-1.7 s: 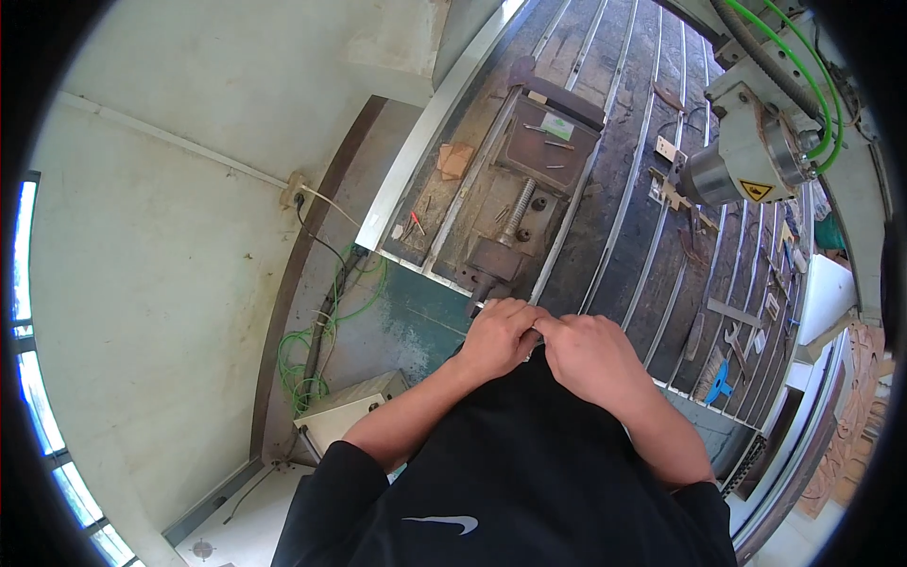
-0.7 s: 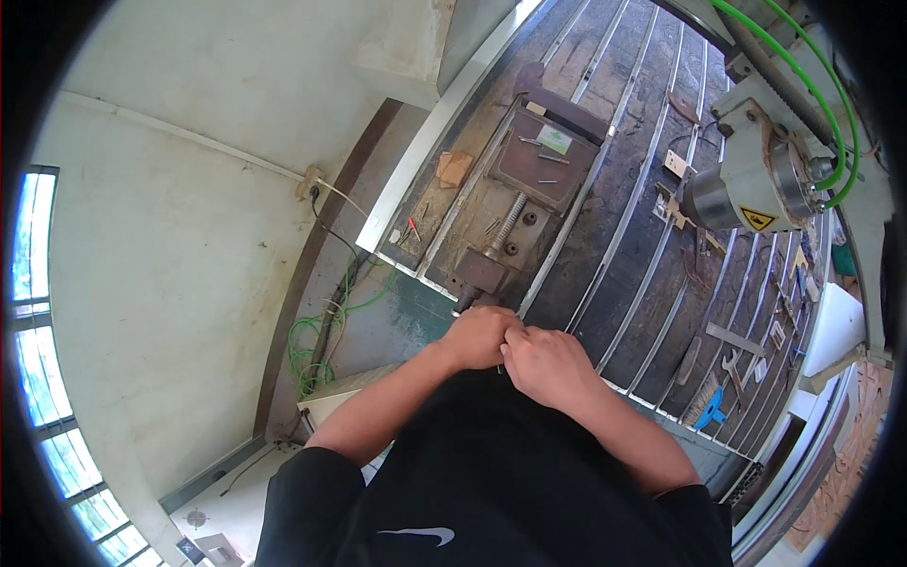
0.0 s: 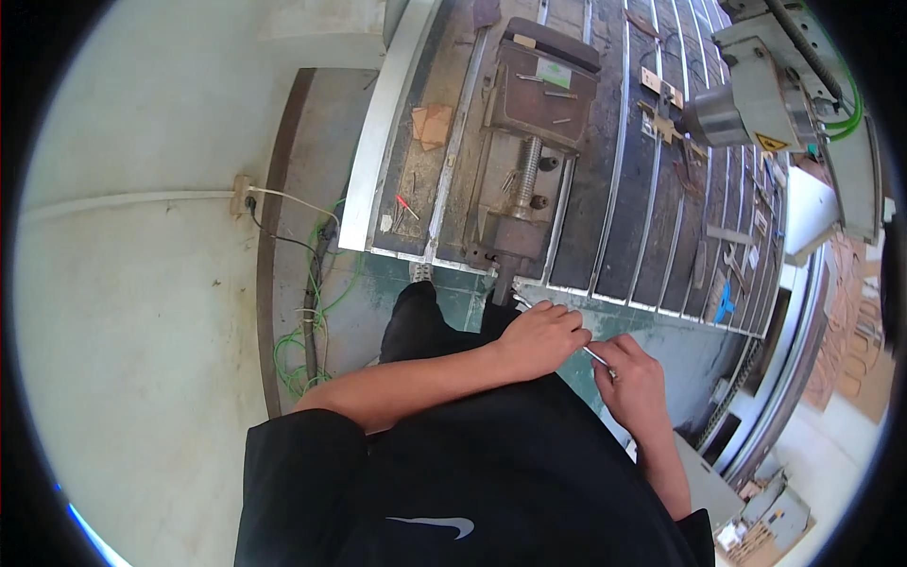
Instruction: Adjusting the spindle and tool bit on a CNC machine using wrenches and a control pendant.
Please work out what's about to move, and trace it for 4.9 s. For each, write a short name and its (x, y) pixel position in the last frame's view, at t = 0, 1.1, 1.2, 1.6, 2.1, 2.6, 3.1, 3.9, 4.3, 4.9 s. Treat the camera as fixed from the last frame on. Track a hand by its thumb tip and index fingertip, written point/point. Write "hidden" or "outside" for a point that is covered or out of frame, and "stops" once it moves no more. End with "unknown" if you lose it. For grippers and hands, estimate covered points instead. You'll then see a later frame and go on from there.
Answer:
shiny silver open-end wrench: (574, 340) (559, 311) (559, 313) (550, 316) (544, 306) (544, 292) (547, 297) (539, 296) (539, 307) (538, 303)
left hand: (572, 344)/(579, 337) (566, 320)/(551, 313) (563, 318)/(549, 312) (553, 322)/(537, 320) (538, 310)/(527, 314) (536, 295)/(528, 296) (545, 298)/(536, 298) (540, 294)/(531, 299) stops
right hand: (599, 365)/(595, 349) (580, 322)/(586, 315) (579, 323)/(585, 319) (573, 322)/(572, 325) (558, 316)/(557, 318) (553, 301)/(554, 296) (562, 309)/(563, 305) (551, 298)/(552, 296) (550, 311)/(548, 309) (551, 304)/(548, 303)

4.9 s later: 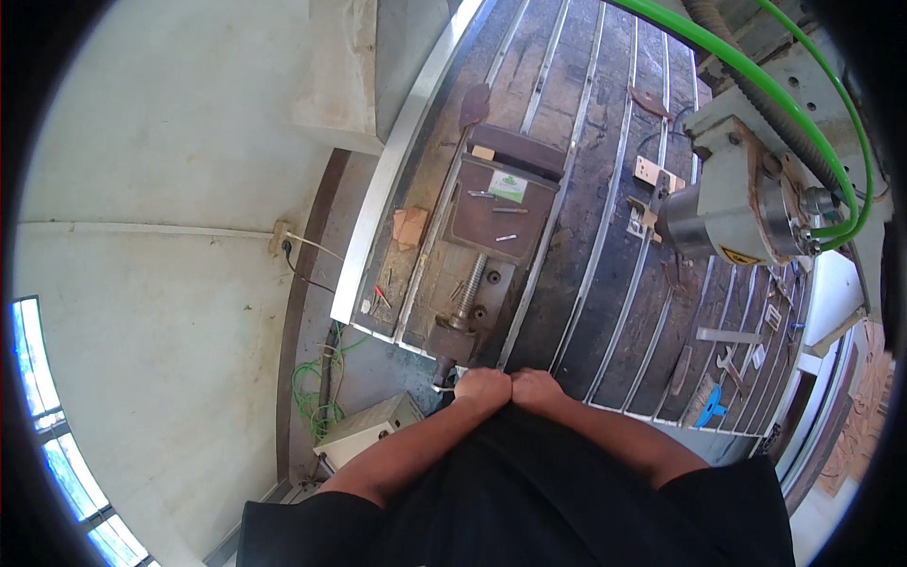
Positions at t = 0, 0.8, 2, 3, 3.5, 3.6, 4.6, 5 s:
shiny silver open-end wrench: (499, 390) (500, 394) (629, 372) stops
left hand: (501, 387)/(494, 390) (492, 387)/(491, 371) (438, 352)/(418, 346) (471, 525)/(468, 522) (455, 539)/(455, 545) (414, 561)/outside outside outside
right hand: (514, 391)/(514, 390) (509, 389)/(523, 380) (603, 348)/(619, 324) (540, 397)/(548, 394) (430, 360)/(425, 349) (367, 397)/(366, 388) outside outside

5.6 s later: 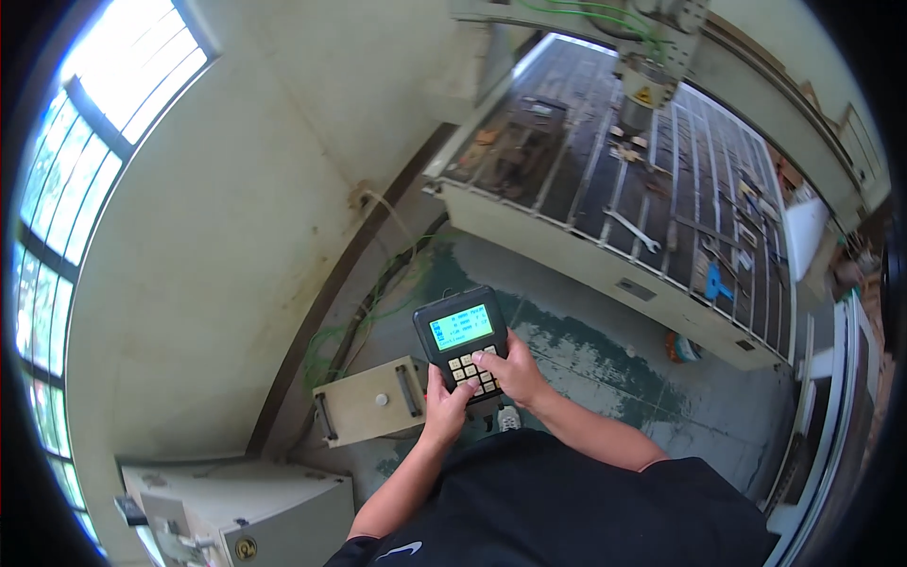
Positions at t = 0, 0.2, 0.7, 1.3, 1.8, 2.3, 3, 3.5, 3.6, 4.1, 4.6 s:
black control pendant with keypad and screen: (466, 346) (502, 343) (504, 318) (509, 285) (523, 289) (527, 299) (527, 300) (524, 297) stops
left hand: (471, 380)/(457, 353) (495, 367)/(493, 348) (492, 330)/(494, 320) (495, 290)/(499, 286) (509, 292)/(513, 288) (511, 301)/(511, 298) (510, 302)/(508, 297) (509, 299)/(508, 294) (509, 297)/(509, 293) (516, 297)/(514, 289) (517, 295)/(514, 289)
right hand: (476, 354)/(476, 336) (515, 350)/(515, 336) (511, 318)/(512, 312) (515, 284)/(517, 280) (531, 286)/(533, 283) (532, 296)/(534, 293) (530, 295)/(533, 292) (530, 293)/(532, 290) (529, 294)/(533, 290) stops

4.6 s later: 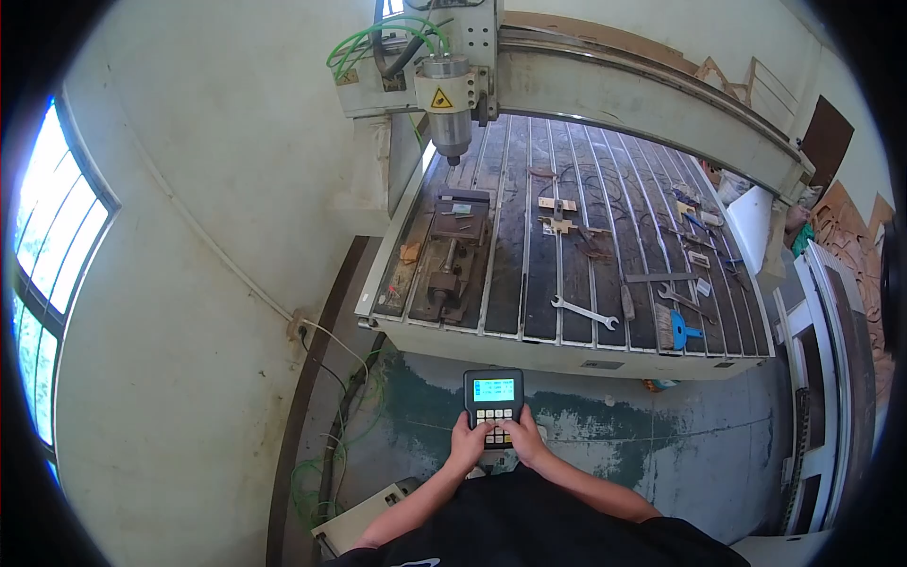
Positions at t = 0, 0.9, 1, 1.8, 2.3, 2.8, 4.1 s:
black control pendant with keypad and screen: (495, 408) (501, 379) (503, 370) (500, 340) (426, 404) (357, 512) (516, 272)
left hand: (488, 422)/(483, 414) (484, 378)/(488, 384) (486, 369)/(490, 375) (469, 356)/(485, 367) (503, 524)/(503, 522) outside (435, 409)/(427, 409)
right hand: (501, 422)/(506, 405) (507, 392)/(512, 380) (508, 382)/(513, 369) (505, 357)/(501, 350) (444, 409)/(436, 411) (377, 509)/(372, 509) (509, 276)/(507, 283)

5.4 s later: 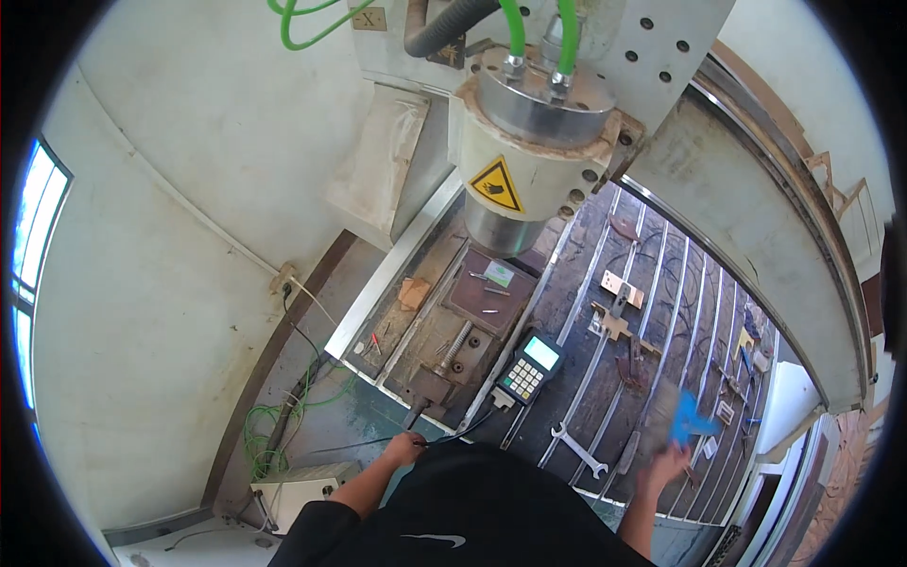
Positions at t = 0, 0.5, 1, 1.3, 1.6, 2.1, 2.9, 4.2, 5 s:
shiny silver open-end wrench: (578, 449) (578, 449) (578, 449) (578, 449) (578, 449) (572, 443) (558, 448) (438, 357) (385, 292)
blue hand brush: (686, 420) (507, 271) (507, 261) stops
large dark open-end wrench: (684, 464) (684, 464) (684, 464) (684, 464) (684, 464) (684, 464) (672, 460) (554, 359) (579, 303)
left hand: (425, 448)/(425, 443) (427, 454)/(424, 445) (375, 410)/(376, 407) (416, 248)/(413, 249) (448, 241)/(446, 241) (459, 286)/(453, 284) (546, 437)/(551, 434) (445, 384)/(448, 372) (419, 287)/(418, 304)
right hand: (670, 442)/(679, 440) (532, 290)/(546, 285) (587, 405)/(600, 400) (578, 393)/(587, 388) (580, 424)/(586, 420) (594, 450)/(605, 438) (677, 481)/(683, 471) (536, 393)/(524, 372) (558, 321)/(540, 323)

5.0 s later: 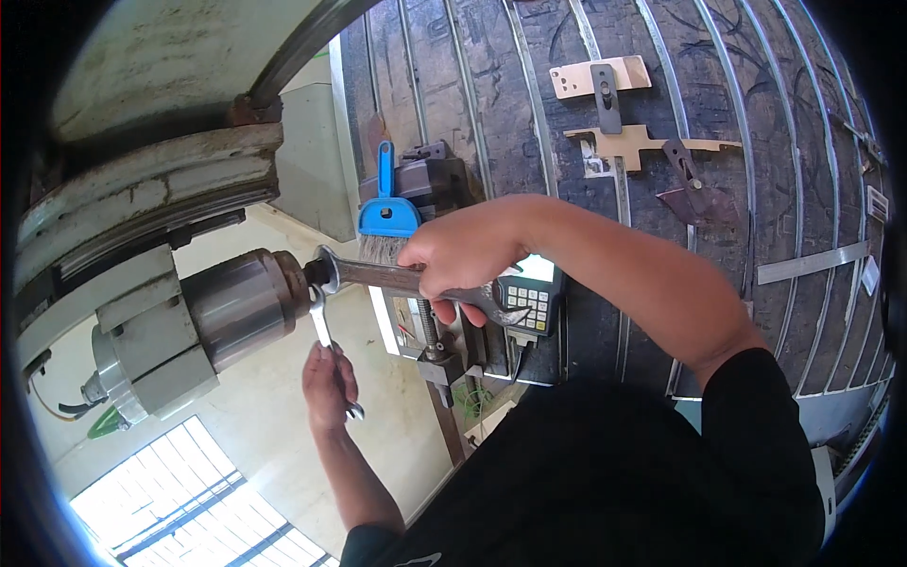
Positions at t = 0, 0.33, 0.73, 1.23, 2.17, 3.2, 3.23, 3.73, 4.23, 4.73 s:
shiny silver open-end wrench: (329, 347) (316, 343) (332, 339) (376, 333) (361, 318) hidden hidden hidden (391, 319) hidden
large dark open-end wrench: (412, 282) (412, 283) (379, 317) (367, 373) (366, 363) (392, 369) (394, 364) (359, 361) (424, 419) (369, 367)
left hand: (323, 346)/(338, 353) (301, 322)/(317, 332) (323, 319)/(337, 321) (354, 303)/(367, 301) (388, 349)/(366, 330) (302, 264)/(301, 249) (299, 260)/(297, 243) (321, 273)/(320, 259) (371, 256)/(391, 258) (293, 263)/(289, 246)
right hand: (437, 293)/(431, 299) (438, 297)/(431, 302) (453, 302)/(446, 302) (419, 341)/(414, 330) (352, 268)/(358, 293) (467, 330)/(451, 304) (463, 323)/(447, 297) (436, 321)/(418, 298) (462, 387)/(448, 361) (426, 316)/(410, 297)

